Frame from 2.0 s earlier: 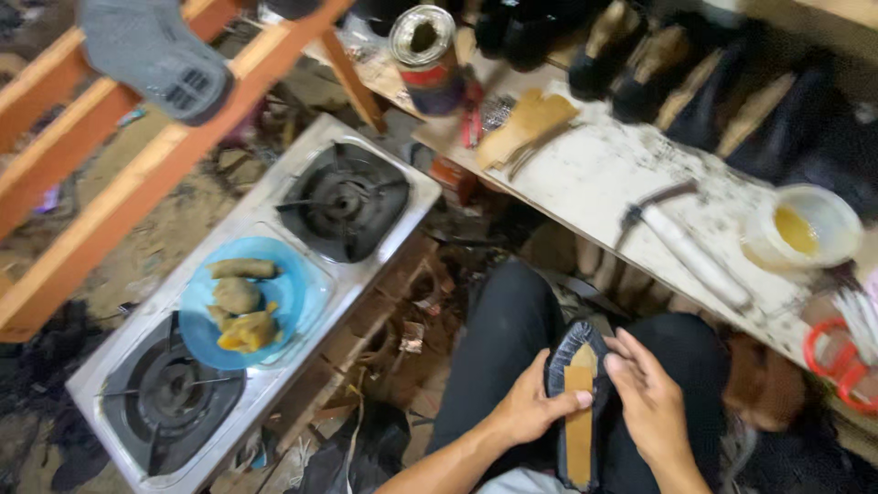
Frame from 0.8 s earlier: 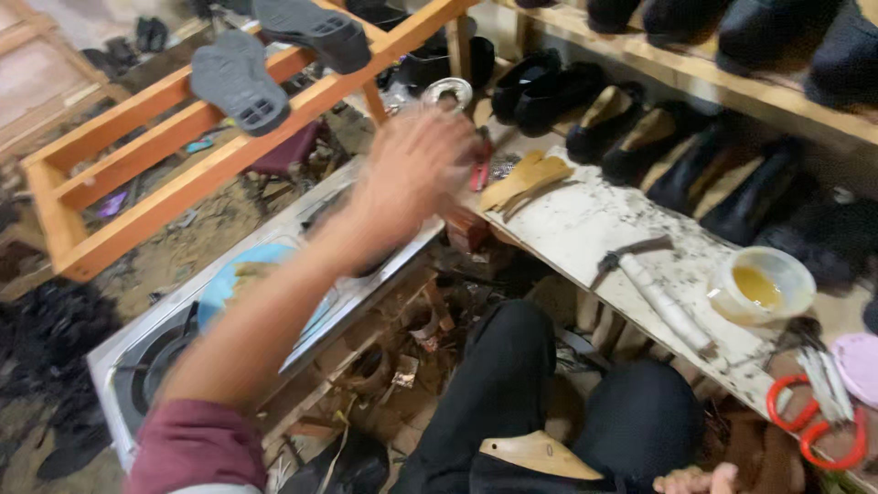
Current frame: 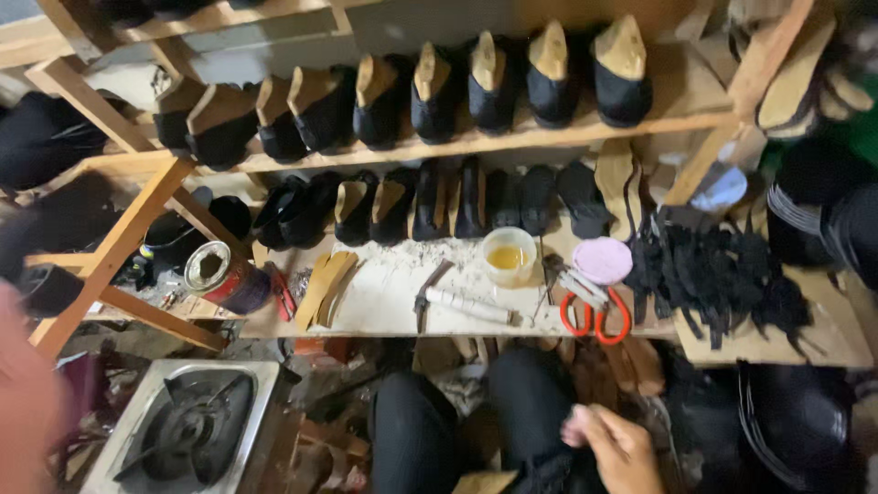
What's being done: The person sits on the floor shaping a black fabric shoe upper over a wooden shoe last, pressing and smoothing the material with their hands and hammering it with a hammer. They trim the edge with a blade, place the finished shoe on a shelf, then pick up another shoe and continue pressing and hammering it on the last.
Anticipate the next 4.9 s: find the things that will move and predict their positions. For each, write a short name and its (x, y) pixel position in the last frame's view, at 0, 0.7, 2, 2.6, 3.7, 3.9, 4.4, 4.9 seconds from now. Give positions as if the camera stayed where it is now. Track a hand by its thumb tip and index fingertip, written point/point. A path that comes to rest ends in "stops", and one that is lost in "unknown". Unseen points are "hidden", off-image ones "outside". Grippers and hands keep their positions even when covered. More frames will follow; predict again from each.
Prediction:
black shoe on wooden last: (501, 483) outside (512, 474) outside outside outside outside (535, 460)
black rubber sole: (58, 226) (661, 416) outside outside outside outside outside (525, 464)
left hand: (58, 309)/(56, 288) outside/(537, 440) (436, 435)/(466, 405) (437, 478)/(444, 447) outside outside outside outside/(472, 484)
right hand: (579, 410)/(565, 419) (680, 408)/(669, 379) (531, 492)/(525, 486) outside outside outside outside (561, 431)/(555, 403)

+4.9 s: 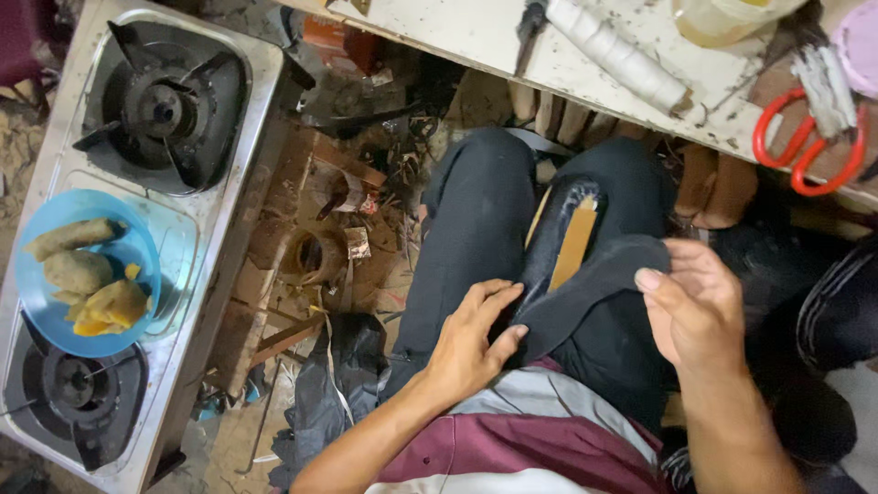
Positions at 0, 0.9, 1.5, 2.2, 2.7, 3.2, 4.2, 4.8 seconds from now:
black shoe on wooden last: (562, 261) (560, 263) (564, 268) (557, 295) (498, 318) (473, 319) (475, 337) (486, 348)
black rubber sole: (583, 292) (553, 304) (556, 305) (554, 320) (493, 335) (469, 341) (478, 371) (492, 378)
left hand: (521, 332)/(516, 293) (553, 275)/(545, 246) (556, 273)/(540, 246) (570, 299)/(558, 253) (501, 340)/(500, 283) (471, 342)/(463, 307) (460, 375)/(444, 339) (454, 391)/(443, 347)
right hand: (648, 278)/(657, 245) (591, 275)/(596, 244) (591, 280)/(599, 256) (585, 313)/(607, 286) (524, 344)/(528, 328) (491, 344)/(491, 328) (499, 371)/(503, 362) (536, 379)/(547, 362)

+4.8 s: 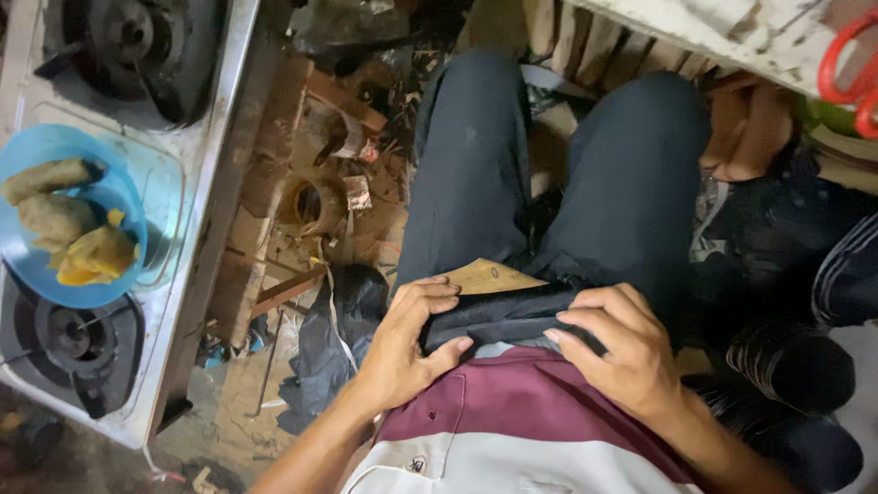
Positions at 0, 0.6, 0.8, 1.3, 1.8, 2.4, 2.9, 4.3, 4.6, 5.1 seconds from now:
black shoe on wooden last: (501, 302) (527, 301) (551, 307) (541, 311) (553, 319) (547, 321) (557, 321) (530, 268) (542, 273) (548, 270)
black rubber sole: (508, 332) (540, 328) (549, 332) (546, 340) (551, 343) (545, 345) (547, 345) (534, 301) (546, 303) (561, 295)
left hand: (467, 345)/(455, 300) (530, 331)/(550, 276) (522, 341)/(547, 283) (505, 351)/(532, 290) (514, 355)/(542, 296) (514, 351)/(547, 296) (512, 352)/(547, 300) (504, 317)/(499, 277) (508, 331)/(503, 295) (527, 324)/(546, 234)
right hand: (554, 333)/(566, 316) (551, 321)/(568, 304) (568, 336)/(588, 284) (582, 346)/(594, 316) (588, 339)/(605, 299) (564, 348)/(586, 337) (565, 346)/(579, 310) (537, 310)/(563, 279) (539, 315)/(579, 241) (553, 312)/(579, 254)

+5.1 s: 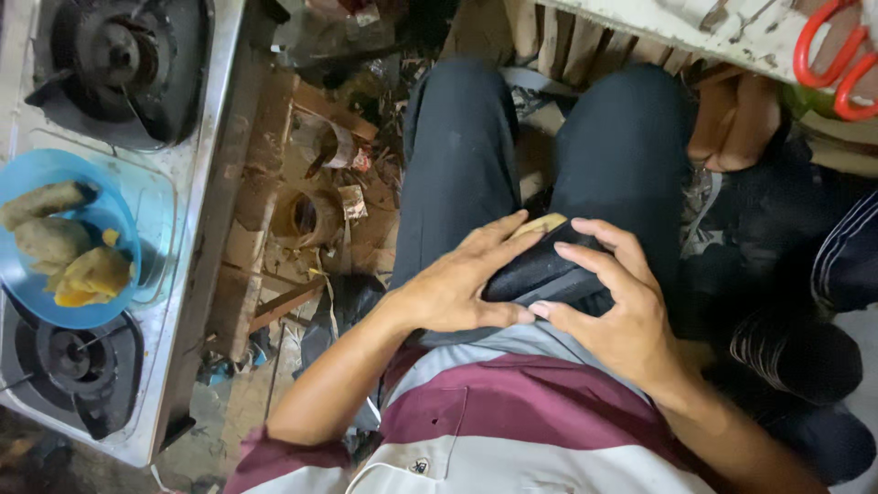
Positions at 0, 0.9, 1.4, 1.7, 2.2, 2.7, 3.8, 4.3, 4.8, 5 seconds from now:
black shoe on wooden last: (538, 266) (563, 295) (551, 258) (487, 254) (509, 251) (502, 253) (550, 289) (558, 290) (559, 302) (556, 292)
black rubber sole: (551, 291) (562, 335) (550, 295) (483, 276) (512, 262) (507, 265) (588, 291) (597, 289) (601, 302) (598, 290)
hammer with white-wrapped handle: (689, 10) (689, 10) (689, 10) (689, 10) (689, 10) (689, 10) (662, 287) (674, 257) (684, 238) (679, 221)
left hand: (520, 321)/(534, 231) (537, 351)/(552, 277) (483, 326)/(491, 238) (376, 192)/(425, 168) (452, 163)/(499, 161) (449, 123)/(505, 122) (587, 177)/(582, 184) (596, 188)/(581, 189) (625, 270)/(582, 218) (621, 259)/(588, 205)
right hand: (545, 308)/(567, 249) (570, 340)/(579, 256) (636, 296)/(638, 223) (579, 318)/(551, 277) (510, 282)/(524, 214) (595, 189)/(600, 145) (632, 291)/(632, 267) (646, 263)/(638, 249) (645, 249)/(639, 246) (647, 228)/(634, 230)

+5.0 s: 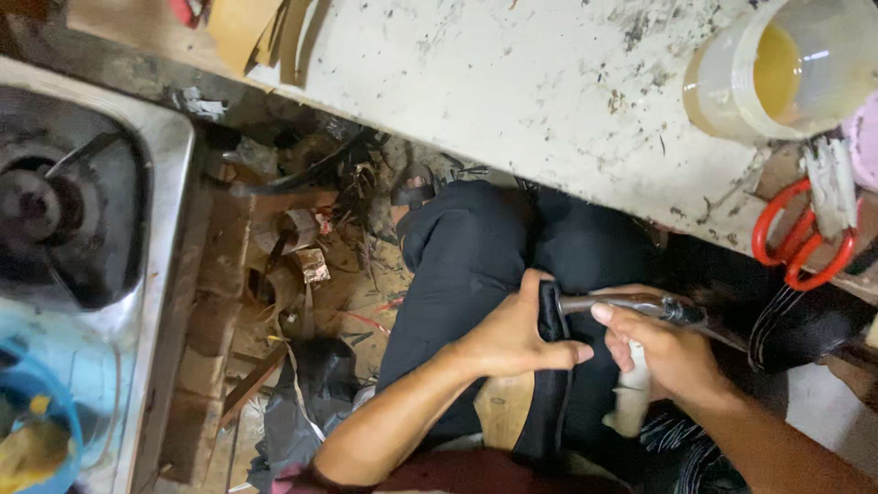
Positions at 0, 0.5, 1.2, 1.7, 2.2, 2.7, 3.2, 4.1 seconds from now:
black shoe on wooden last: (527, 384) (568, 415) outside (539, 338) (519, 288) (528, 320) (534, 331) (526, 358)
black rubber sole: (565, 384) (592, 412) outside (580, 330) (554, 295) (563, 319) (568, 329) (560, 365)
hammer with white-wrapped handle: (638, 343) outside outside outside outside (628, 445) (617, 397) (646, 406)
left hand: (586, 360)/(552, 290) (596, 446)/(599, 373) outside/(680, 439) (535, 362)/(568, 370) (511, 312)/(530, 295) (519, 347)/(531, 313) (521, 364)/(532, 324) (545, 290)/(532, 265)
right hand: (605, 313)/(593, 308) (636, 438)/(637, 396) (672, 467)/(668, 401) (592, 476)/(630, 439) (555, 440)/(567, 419) (589, 402)/(588, 376) (593, 354)/(591, 345) (612, 343)/(603, 322)

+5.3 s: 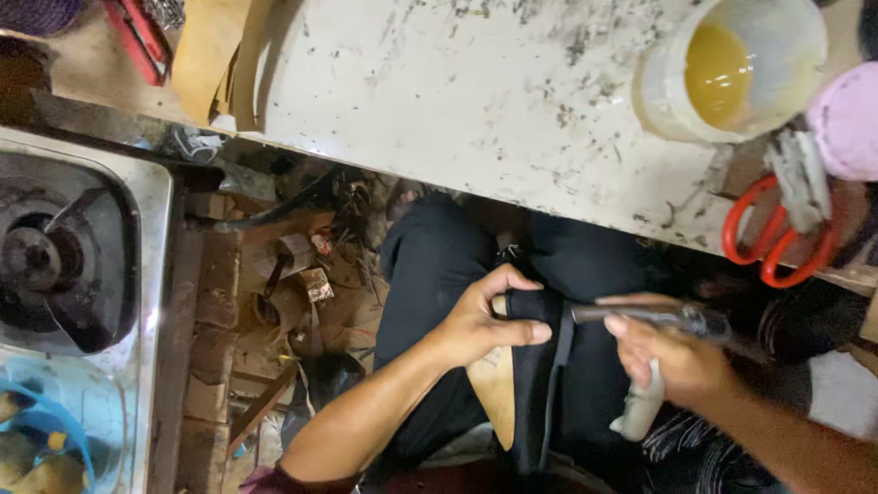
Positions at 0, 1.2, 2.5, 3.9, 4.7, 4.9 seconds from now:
black shoe on wooden last: (521, 373) (510, 475) (499, 338) (506, 296) (500, 252) (523, 253)
black rubber sole: (556, 377) (553, 480) (531, 336) (515, 301) (507, 245) (522, 245)
hammer with white-wrapped handle: (656, 350) (603, 490) (621, 407) (604, 339) (601, 315) outside
left hand: (539, 333)/(536, 296) outside/(516, 454) (495, 368)/(498, 327) (440, 350)/(426, 269) (447, 242)/(443, 218) (447, 242)/(443, 216)
right hand: (615, 324)/(596, 315) outside/(574, 421) (581, 402)/(567, 386) (575, 368)/(586, 320) (573, 350)/(579, 313) (587, 400)/(585, 359)

